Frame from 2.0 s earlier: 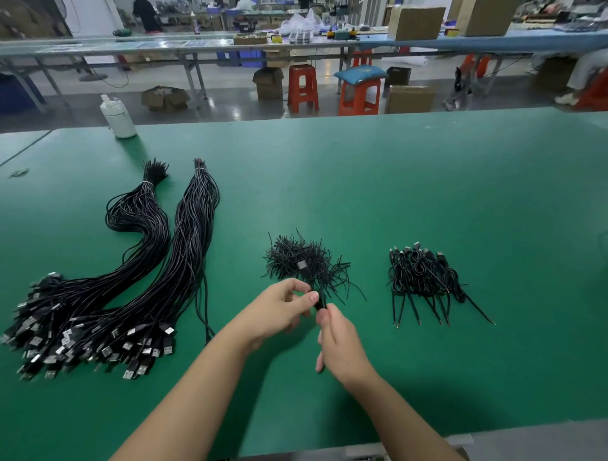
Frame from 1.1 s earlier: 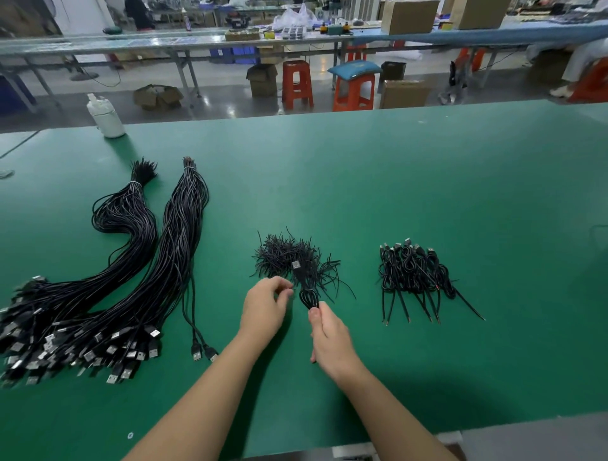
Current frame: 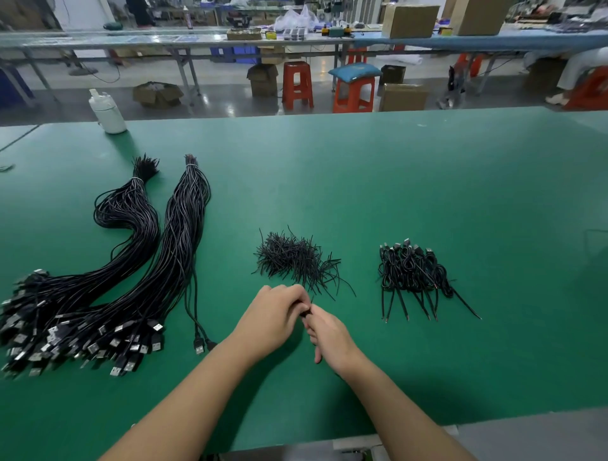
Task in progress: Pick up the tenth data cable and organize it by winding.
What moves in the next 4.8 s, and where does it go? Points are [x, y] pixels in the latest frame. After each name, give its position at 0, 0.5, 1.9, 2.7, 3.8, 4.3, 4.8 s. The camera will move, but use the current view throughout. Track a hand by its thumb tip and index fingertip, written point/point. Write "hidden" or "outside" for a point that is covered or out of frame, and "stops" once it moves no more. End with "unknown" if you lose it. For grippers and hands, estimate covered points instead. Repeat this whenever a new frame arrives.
black USB data cable: [306, 312] [297, 321] [303, 331] [308, 322] [318, 325] [307, 320] [295, 312]
black twist tie: [307, 313] [297, 315] hidden [303, 316] hidden [301, 311] [293, 309]
left hand: [302, 302]/[307, 308] [291, 310]/[293, 312] [291, 317]/[295, 316] [300, 318]/[299, 315] [293, 328]/[304, 321] [292, 313]/[293, 316] [287, 310]/[284, 315]
right hand: [306, 316]/[302, 329] [296, 327]/[303, 337] [297, 340]/[290, 338] [302, 317]/[294, 321] [307, 303]/[307, 303] [302, 306]/[298, 312] [298, 308]/[294, 314]

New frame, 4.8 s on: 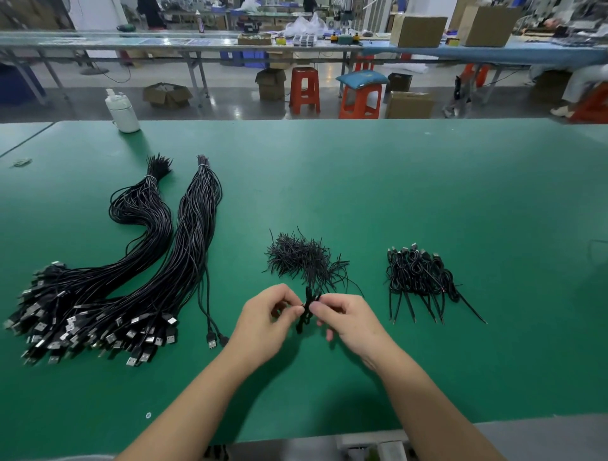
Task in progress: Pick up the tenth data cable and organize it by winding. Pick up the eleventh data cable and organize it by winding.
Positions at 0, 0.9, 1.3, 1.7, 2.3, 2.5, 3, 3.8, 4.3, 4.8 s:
black USB data cable: [308, 309] [319, 314] [340, 306] [434, 246] hidden hidden hidden hidden hidden hidden
black USB data cable: [202, 312] [202, 312] [202, 312] [202, 312] [202, 312] [202, 312] [225, 306] [263, 297] [310, 314] [323, 294]
left hand: [300, 307]/[298, 311] [295, 309]/[306, 312] [292, 308]/[293, 294] [271, 313]/[273, 304] [272, 312]/[272, 306] [270, 313]/[271, 308] [226, 295]/[248, 296] [265, 298]/[258, 300] [313, 299]/[313, 310] [323, 286]/[334, 291]
right hand: [311, 306]/[307, 311] [315, 296]/[319, 323] [338, 298]/[336, 308] [429, 243]/[438, 261] [388, 254]/[388, 267] [325, 292]/[323, 297] [323, 300]/[321, 304] [322, 300]/[320, 304] [328, 293]/[321, 306] [325, 302]/[318, 306]

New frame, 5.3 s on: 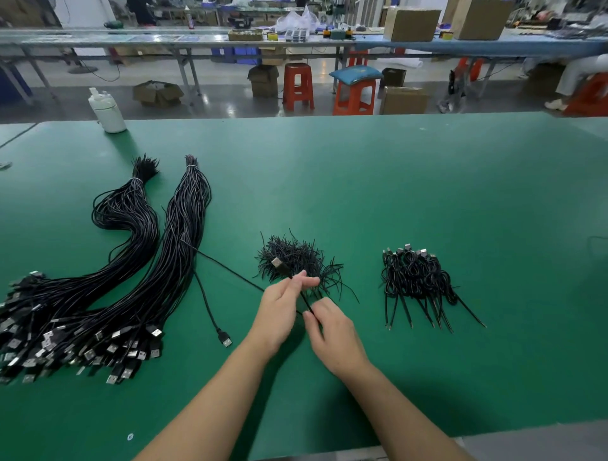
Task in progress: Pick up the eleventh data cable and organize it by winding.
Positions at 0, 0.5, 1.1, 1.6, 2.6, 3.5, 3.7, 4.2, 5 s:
black USB data cable: [306, 301] [282, 304] [274, 302] [272, 297] [296, 327] [301, 318] [297, 321] [279, 315] [298, 312]
left hand: [298, 278]/[321, 282] [267, 264]/[293, 261] [241, 267]/[269, 263] [231, 249]/[255, 243] [283, 297]/[297, 316] [296, 317]/[302, 336] [290, 327]/[283, 348] [278, 287]/[296, 290] [290, 290]/[289, 316]
right hand: [307, 311]/[313, 323] [305, 316]/[308, 327] [292, 322]/[288, 347] [291, 310]/[300, 338] [303, 304]/[316, 336] [296, 301]/[297, 328] [299, 303]/[298, 328] [281, 329]/[279, 357] [296, 318]/[296, 306]

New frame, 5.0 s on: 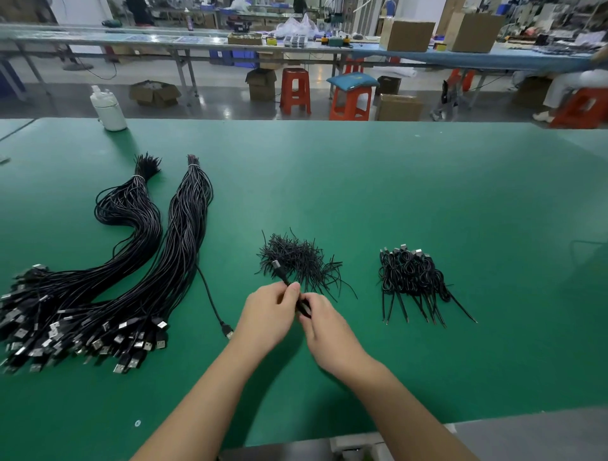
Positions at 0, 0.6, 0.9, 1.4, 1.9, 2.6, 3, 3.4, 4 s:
black USB data cable: [301, 305] [291, 296] [302, 286] [318, 290] [309, 294] [302, 300] [301, 302] [304, 311] [306, 319]
black twist tie: hidden hidden hidden hidden [259, 280] [298, 312] [299, 311] stops
left hand: [294, 284]/[293, 309] [298, 292]/[289, 303] [309, 289]/[304, 290] [262, 269]/[260, 272] [247, 283]/[249, 283] [292, 310]/[297, 310] [292, 313]/[290, 314] [291, 310]/[300, 313] [291, 303]/[299, 308]
right hand: [299, 311]/[298, 300] [293, 311]/[289, 316] [305, 301]/[296, 308] [318, 300]/[313, 317] [310, 304]/[307, 311] [305, 308]/[303, 322] [304, 310]/[308, 325] [304, 311]/[302, 328] [300, 318]/[306, 331]

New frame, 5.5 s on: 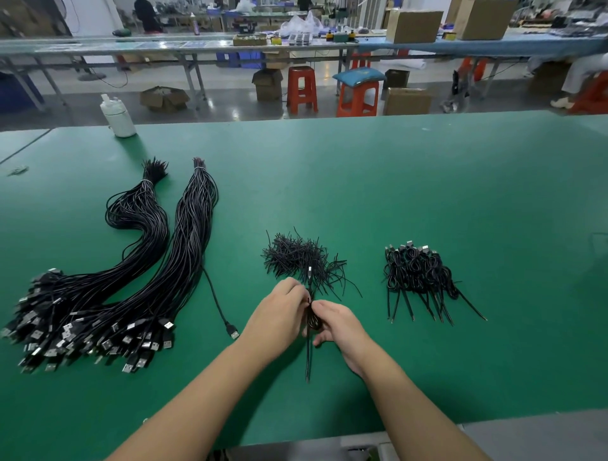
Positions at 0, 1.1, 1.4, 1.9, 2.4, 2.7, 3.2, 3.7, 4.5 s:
black USB data cable: [312, 316] [310, 312] [307, 307] [308, 309] [311, 317] [304, 304] [311, 317] [306, 303] [314, 321]
left hand: [304, 298]/[305, 299] [297, 307]/[296, 310] [299, 311]/[294, 315] [294, 303]/[292, 306] [297, 307]/[296, 309] [289, 301]/[286, 304] [300, 308]/[297, 314] [294, 297]/[294, 300] [291, 318]/[304, 314]
right hand: [312, 307]/[301, 317] [311, 313]/[312, 284] [308, 309]/[302, 303] [305, 306]/[294, 296] [303, 297]/[305, 291] [303, 309]/[294, 296] [305, 295]/[304, 288] [308, 303]/[297, 285] [311, 303]/[309, 321]

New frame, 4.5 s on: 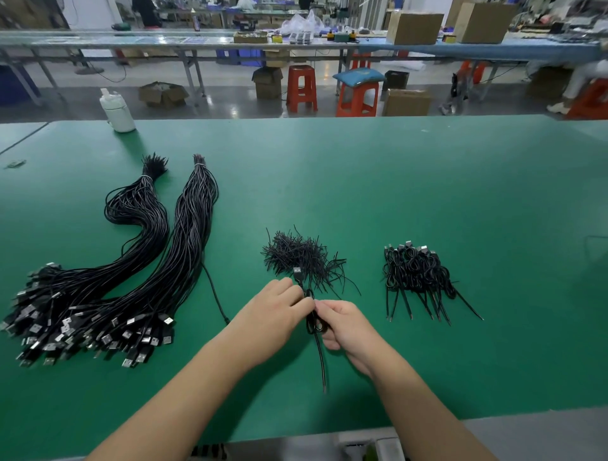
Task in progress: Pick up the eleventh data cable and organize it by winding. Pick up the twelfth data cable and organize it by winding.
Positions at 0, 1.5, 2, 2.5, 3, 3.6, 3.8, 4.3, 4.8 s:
black USB data cable: [314, 317] [410, 248] hidden hidden hidden hidden hidden hidden hidden
black USB data cable: [214, 292] [214, 292] [214, 292] [214, 292] [209, 281] [214, 275] [230, 277] [255, 298] [253, 309]
left hand: [292, 315]/[304, 311] [263, 304]/[261, 300] [260, 306]/[260, 305] [237, 309]/[234, 301] [228, 312]/[244, 305] [238, 304]/[245, 298] [260, 303]/[265, 300] [288, 311]/[295, 312] [295, 311]/[305, 303]
right hand: [311, 301]/[309, 318] [406, 252]/[417, 265] [384, 243]/[395, 251] [321, 298]/[324, 289] [321, 300]/[320, 296] [320, 300]/[317, 296] [320, 300]/[316, 296] [320, 309]/[309, 306] [294, 318]/[290, 319]

